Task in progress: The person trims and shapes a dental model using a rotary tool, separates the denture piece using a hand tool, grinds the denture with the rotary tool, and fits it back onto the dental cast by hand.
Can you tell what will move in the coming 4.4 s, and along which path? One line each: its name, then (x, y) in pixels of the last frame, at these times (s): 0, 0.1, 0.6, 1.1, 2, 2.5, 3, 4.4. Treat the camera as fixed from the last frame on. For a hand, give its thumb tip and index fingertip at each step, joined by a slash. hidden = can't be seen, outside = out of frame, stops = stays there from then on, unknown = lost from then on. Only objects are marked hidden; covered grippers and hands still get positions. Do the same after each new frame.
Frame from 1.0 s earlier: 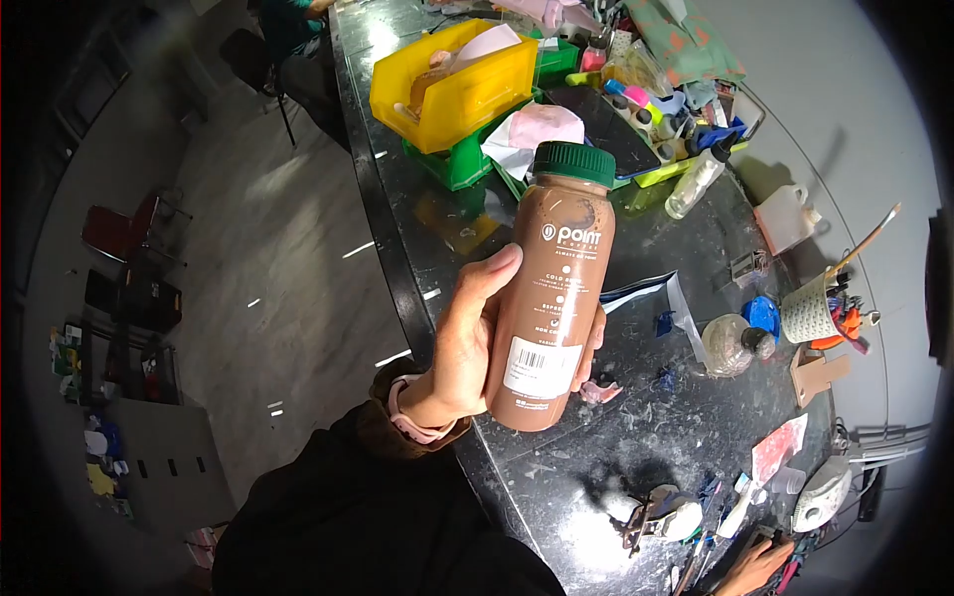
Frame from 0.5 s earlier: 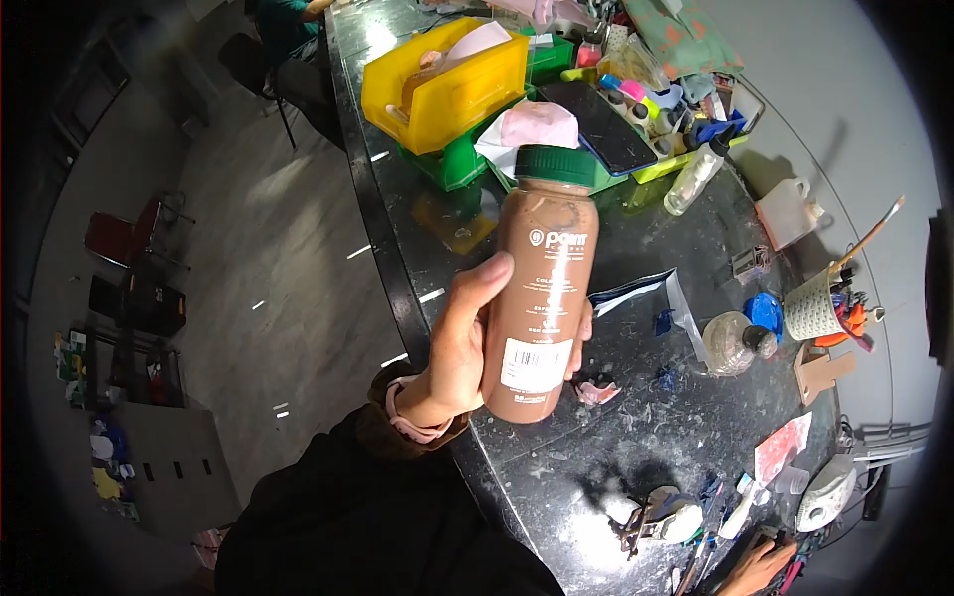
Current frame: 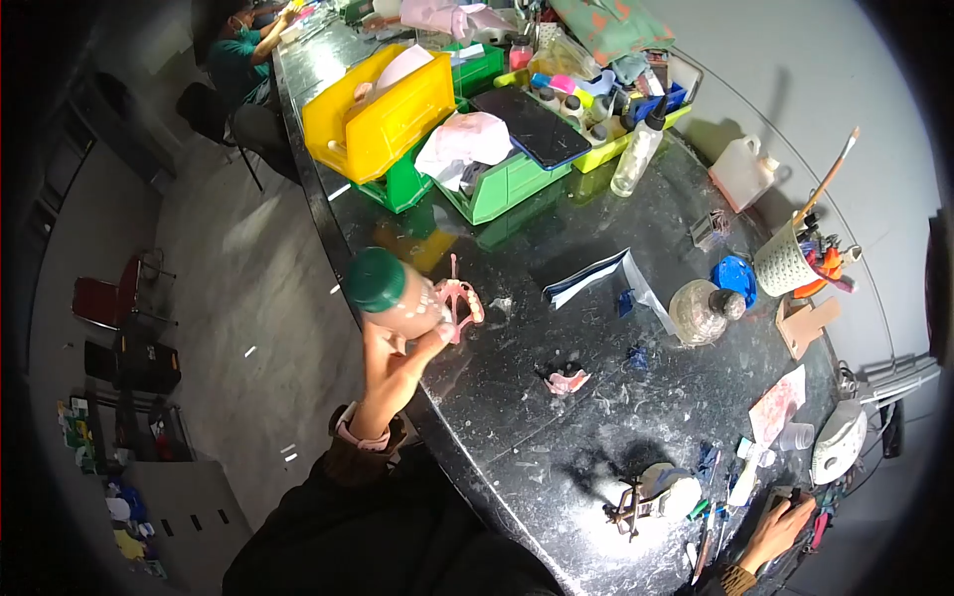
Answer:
chocolate drink bottle with green cap: (400, 297) (372, 295) (386, 252) stops
small pink denture piece: (566, 381) (566, 381) (566, 381) (569, 379) hidden hidden hidden (705, 564)
white dental cast on metal articulator: (662, 495) (662, 495) (662, 495) (662, 495) (662, 495) (662, 495) (662, 495) (684, 544)
left hand: (446, 325)/(409, 274) (421, 318)/(386, 275) (407, 281)/(348, 241) (566, 404)/(581, 381) outside/(633, 595) outside (650, 529)/(626, 554) (678, 571)/(719, 504)
right hand: (792, 502)/(815, 498) (791, 502)/(814, 498) (790, 503)/(804, 498) (796, 509)/(815, 498) (671, 578)/(675, 571) (670, 574)/(682, 571) (702, 582)/(712, 573) (723, 565)/(736, 556)

